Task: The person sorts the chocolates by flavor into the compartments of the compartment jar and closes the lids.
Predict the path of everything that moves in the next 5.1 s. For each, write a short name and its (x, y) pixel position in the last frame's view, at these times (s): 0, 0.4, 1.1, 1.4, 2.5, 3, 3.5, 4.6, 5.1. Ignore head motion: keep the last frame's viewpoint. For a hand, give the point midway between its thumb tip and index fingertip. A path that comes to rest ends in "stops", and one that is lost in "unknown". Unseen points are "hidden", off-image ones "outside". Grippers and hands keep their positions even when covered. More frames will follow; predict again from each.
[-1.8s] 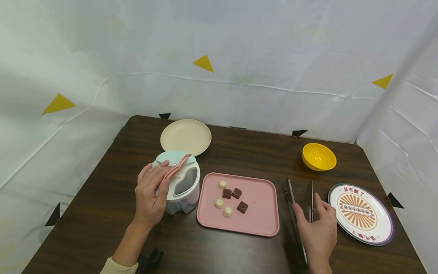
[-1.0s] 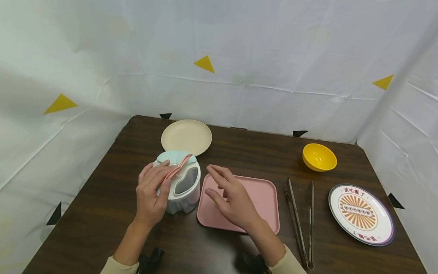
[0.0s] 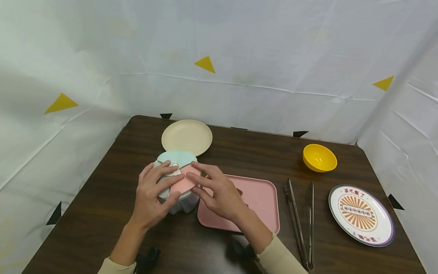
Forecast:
left hand: (185, 181) (184, 180) (184, 180) (184, 179) (176, 190) (182, 190) (181, 189) (175, 176) (173, 174)
right hand: (193, 180) (193, 184) (194, 183) (195, 183) (199, 179) (196, 184) (198, 178) (201, 172) (200, 171)

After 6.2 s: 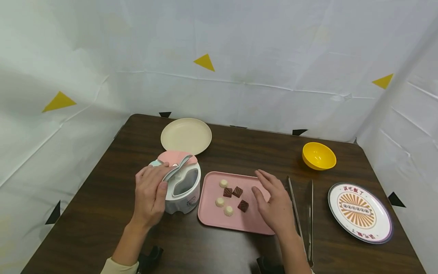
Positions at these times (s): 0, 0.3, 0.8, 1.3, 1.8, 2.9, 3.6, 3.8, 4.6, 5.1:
metal tongs: (302, 219) (302, 219) (302, 218) (304, 216) (307, 211) (273, 216) (272, 212) (267, 208) (227, 194) (226, 194)
square dark chocolate: (243, 205) (243, 205) (243, 205) (243, 205) (243, 205) (243, 204) (241, 198) (235, 192) (191, 179) hidden
right hand: (254, 177) (288, 188) (300, 206) (302, 208) (300, 201) (269, 212) (270, 208) (265, 205) (227, 192) (224, 193)

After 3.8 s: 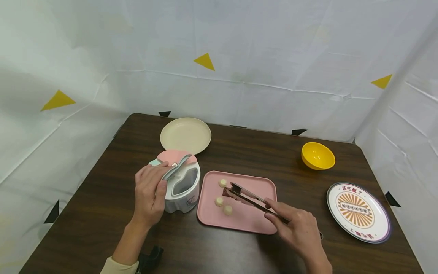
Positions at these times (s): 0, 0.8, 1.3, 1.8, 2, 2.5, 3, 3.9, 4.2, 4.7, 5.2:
metal tongs: (267, 208) (227, 193) (226, 193) (241, 193) (255, 193) (265, 202) (265, 202) (264, 196) (251, 190) (226, 189) (220, 192)
square dark chocolate: (234, 191) (191, 178) hidden hidden hidden hidden hidden hidden hidden hidden hidden
square dark chocolate: (237, 191) (237, 191) (237, 191) (237, 191) (237, 191) (237, 191) (237, 190) (235, 184) (219, 178) (193, 175) (190, 179)
right hand: (264, 205) (227, 192) (224, 192) (240, 190) (252, 189) (261, 198) (261, 199) (262, 193) (251, 190) (227, 187) (221, 190)

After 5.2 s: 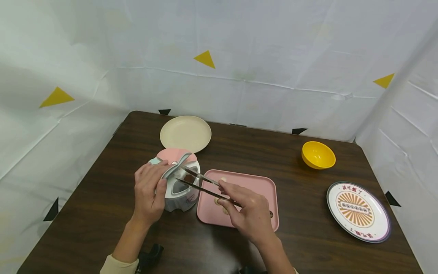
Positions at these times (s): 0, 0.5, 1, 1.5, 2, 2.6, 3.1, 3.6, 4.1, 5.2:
metal tongs: (220, 191) (232, 193) (253, 196) (252, 200) (252, 199) (256, 196) (236, 189) (223, 192) (227, 193) (300, 210)
square dark chocolate: (226, 190) (226, 190) (226, 190) (226, 190) (225, 189) (226, 180) (204, 173) (187, 177) hidden hidden
right hand: (221, 189) (231, 190) (250, 193) (250, 197) (251, 197) (253, 192) (237, 188) (223, 190) (226, 189) (297, 199)

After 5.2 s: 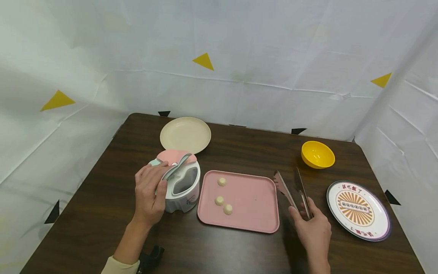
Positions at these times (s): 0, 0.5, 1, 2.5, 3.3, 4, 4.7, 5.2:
left hand: (174, 173) (174, 173) (174, 173) (174, 174) (177, 176) (180, 179) stops
right hand: (297, 199) (301, 202) (299, 202) (237, 180) (190, 171) (191, 180) stops

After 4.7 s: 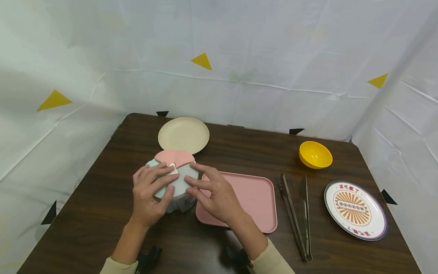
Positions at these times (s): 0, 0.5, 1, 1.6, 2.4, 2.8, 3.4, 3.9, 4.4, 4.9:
left hand: (179, 180) (179, 180) (179, 180) (173, 179) (172, 191) (178, 193) (177, 192) (173, 182) (168, 176) (170, 177)
right hand: (190, 182) (190, 183) (185, 191) (183, 192) (195, 181) (196, 181) (196, 180) (199, 175) stops

